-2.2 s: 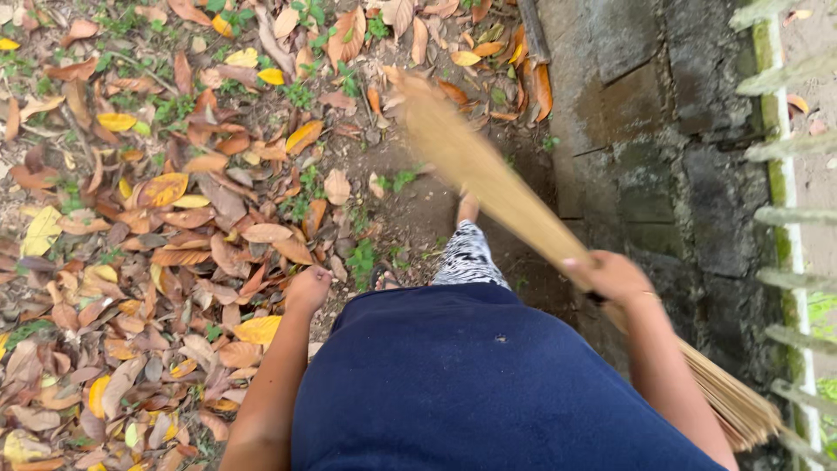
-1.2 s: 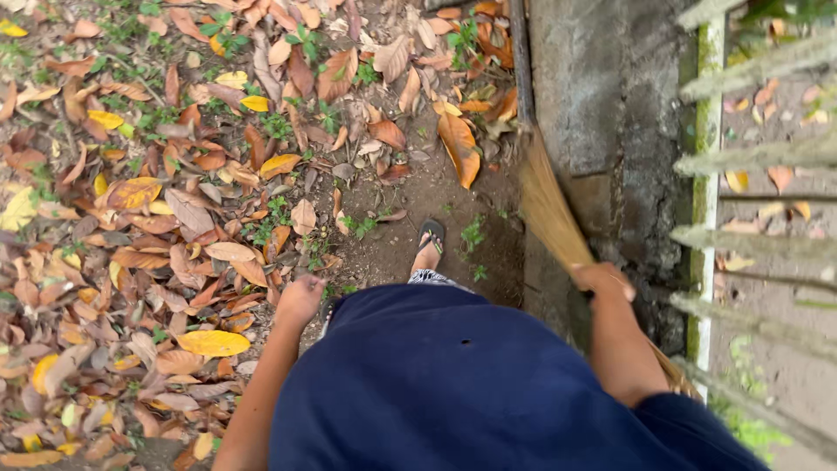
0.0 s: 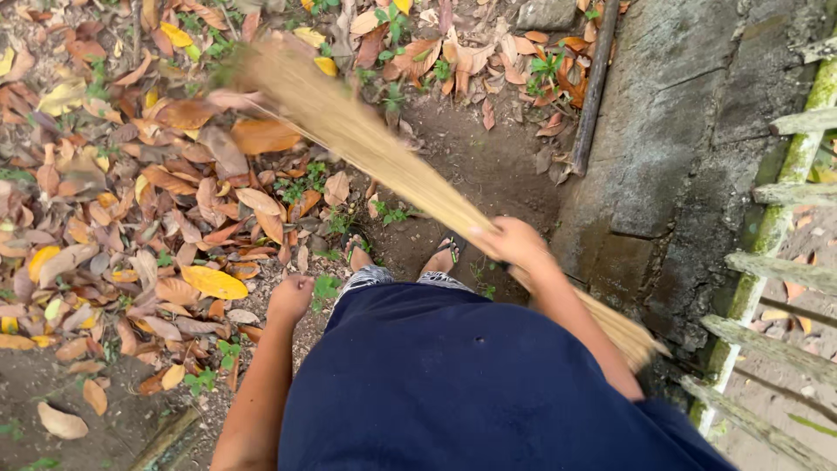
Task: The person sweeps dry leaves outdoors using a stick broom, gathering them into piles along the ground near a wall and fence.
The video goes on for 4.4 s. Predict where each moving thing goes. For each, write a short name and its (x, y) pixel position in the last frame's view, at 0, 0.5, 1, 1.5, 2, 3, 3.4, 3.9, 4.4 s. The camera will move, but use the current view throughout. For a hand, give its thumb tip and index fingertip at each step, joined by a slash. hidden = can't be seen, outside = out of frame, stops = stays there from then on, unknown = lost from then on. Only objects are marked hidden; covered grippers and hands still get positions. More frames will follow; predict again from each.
straw-colored stick broom: (451, 212) (565, 222) (603, 234) (462, 133) (471, 114) (577, 56) (685, 67) (557, 17) (719, 63)
left hand: (312, 282)/(308, 284) (315, 287)/(309, 289) (299, 253)/(298, 259) (284, 184)/(281, 186) (260, 203)/(257, 207) (305, 129)/(296, 142) (361, 66)/(355, 76) (413, 69)/(397, 86) (402, 78)/(388, 83)
right hand: (479, 233)/(496, 234) (552, 222)/(574, 235) (586, 232)/(610, 249) (474, 149)/(494, 161) (470, 117)/(498, 136) (569, 59)/(590, 80) (690, 64)/(699, 88) (569, 17)/(574, 41) (708, 56)/(726, 89)

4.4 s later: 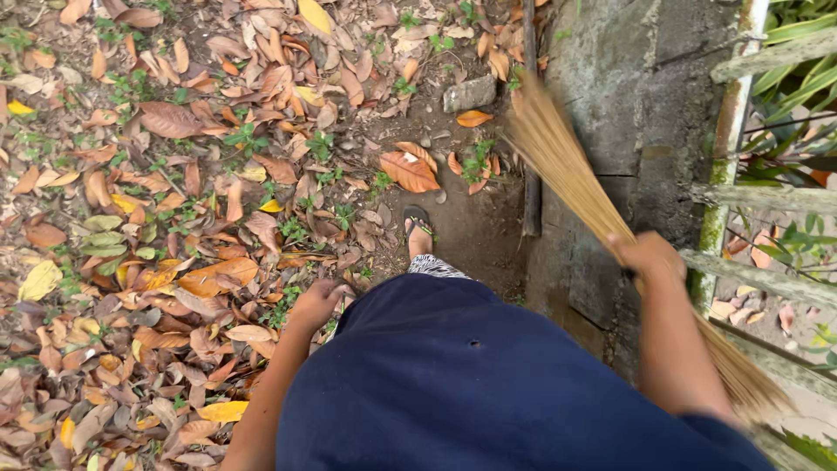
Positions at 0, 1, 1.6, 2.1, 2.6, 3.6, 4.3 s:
straw-colored stick broom: (612, 235) (552, 240) (561, 399) (464, 295) (505, 301) (460, 125) (284, 287)
left hand: (342, 290)/(331, 285) (308, 319)/(302, 315) (302, 313)/(300, 308) (262, 354)/(259, 347) (258, 351)/(255, 347) (311, 353)/(310, 351) (350, 362)/(345, 362)
right hand: (600, 237)/(623, 252) (548, 246)/(576, 244) (554, 434)/(571, 435) (463, 320)/(472, 312) (488, 326)/(514, 309) (467, 159)/(489, 142) (338, 288)/(338, 253)

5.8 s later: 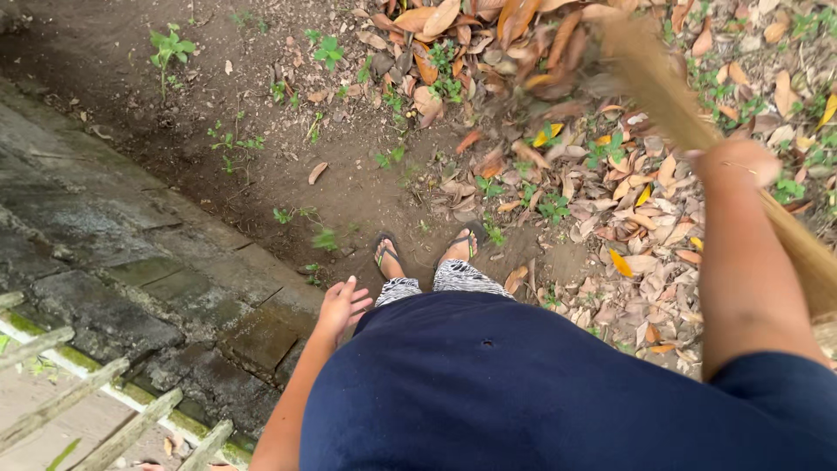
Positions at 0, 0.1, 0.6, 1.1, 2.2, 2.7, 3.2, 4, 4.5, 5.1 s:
straw-colored stick broom: (700, 141) (737, 141) (400, 242) (497, 155) outside (294, 128) outside outside (243, 41) outside
left hand: (352, 278)/(344, 283) (356, 282)/(351, 285) (360, 277)/(362, 273) (306, 272)/(305, 272) (233, 241)/(232, 243) (228, 199)/(229, 202) (211, 156)/(211, 160) (160, 127)/(161, 129) (135, 102)/(138, 106) (117, 104)/(120, 109)
right hand: (689, 156)/(723, 162) (709, 161)/(744, 179) (416, 255)/(427, 234) (493, 171)/(514, 168) (561, 21)/(593, 35) (306, 132)/(326, 121) outside outside (243, 41)/(280, 43) outside

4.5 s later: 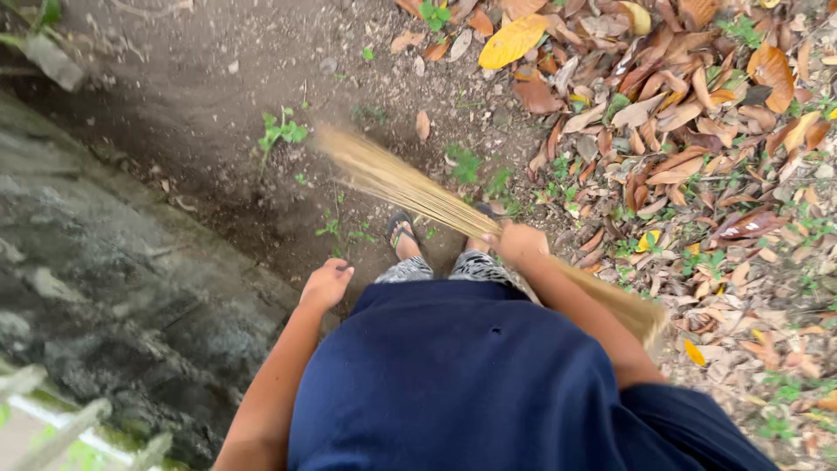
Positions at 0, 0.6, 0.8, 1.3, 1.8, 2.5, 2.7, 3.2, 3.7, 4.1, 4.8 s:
straw-colored stick broom: (477, 226) (608, 181) (468, 194) (724, 40) outside outside outside outside outside outside outside
left hand: (350, 270)/(341, 264) (320, 263)/(312, 259) (324, 233)/(315, 231) (357, 139)/(343, 139) outside outside outside outside outside outside outside
right hand: (489, 235)/(511, 229) (606, 199)/(622, 213) (479, 203)/(500, 204) (712, 38)/(739, 55) (670, 19)/(697, 19) outside outside outside outside outside outside

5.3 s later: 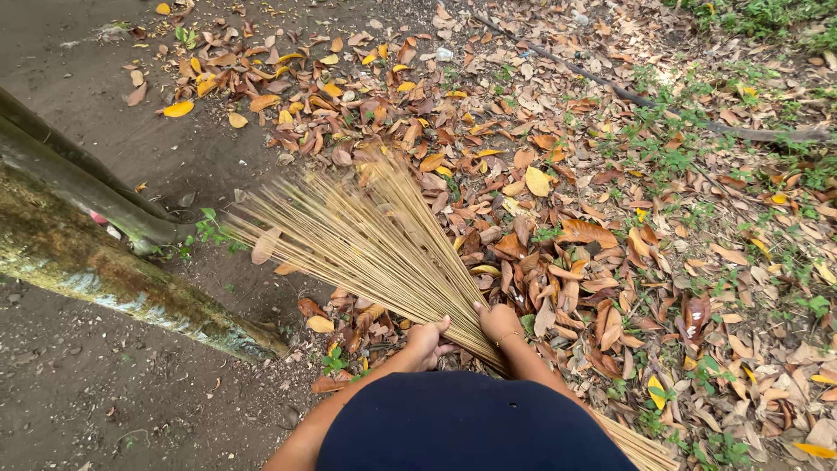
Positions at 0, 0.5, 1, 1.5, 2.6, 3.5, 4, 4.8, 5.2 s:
straw-colored stick broom: (468, 334) (462, 331) (478, 350) (487, 388) (528, 289) (510, 272) (368, 394) (407, 376) (313, 423)
left hand: (446, 317)/(449, 324) (463, 322)/(469, 331) (471, 337)/(473, 340) (472, 384)/(478, 388) outside (316, 459)/(321, 458) (304, 422)/(307, 423) (243, 410)/(248, 411) (243, 414)/(244, 418)
right hand: (474, 304)/(491, 320) (458, 312)/(475, 312) (493, 358)/(504, 381) (516, 405)/(526, 412) (528, 309)/(553, 299) (502, 280)/(528, 273) (379, 392)/(404, 385) (400, 400)/(411, 403) (324, 444)/(322, 447)

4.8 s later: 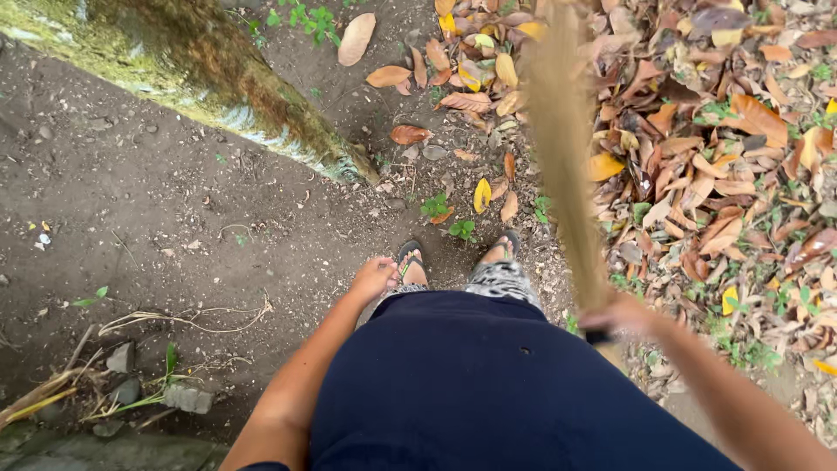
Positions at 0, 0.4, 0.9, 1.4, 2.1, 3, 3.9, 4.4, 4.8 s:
straw-colored stick broom: (591, 288) (470, 297) (668, 154) (576, 248) (575, 232) (528, 144) (501, 80) (630, 81) (578, 129)
left hand: (395, 264)/(394, 262) (394, 268)/(391, 268) (409, 256)/(404, 254) (425, 245)/(421, 240) (440, 221)/(432, 217) (420, 128)/(412, 124) (387, 104)/(381, 104) (400, 110)/(397, 109) (397, 109)/(396, 107)
right hand: (587, 315)/(584, 310) (486, 322)/(479, 320) (642, 177)/(655, 174) (578, 262)/(575, 264) (577, 238)/(567, 232) (519, 154)/(525, 151) (504, 82)/(498, 86) (622, 92)/(624, 90) (576, 133)/(579, 134)

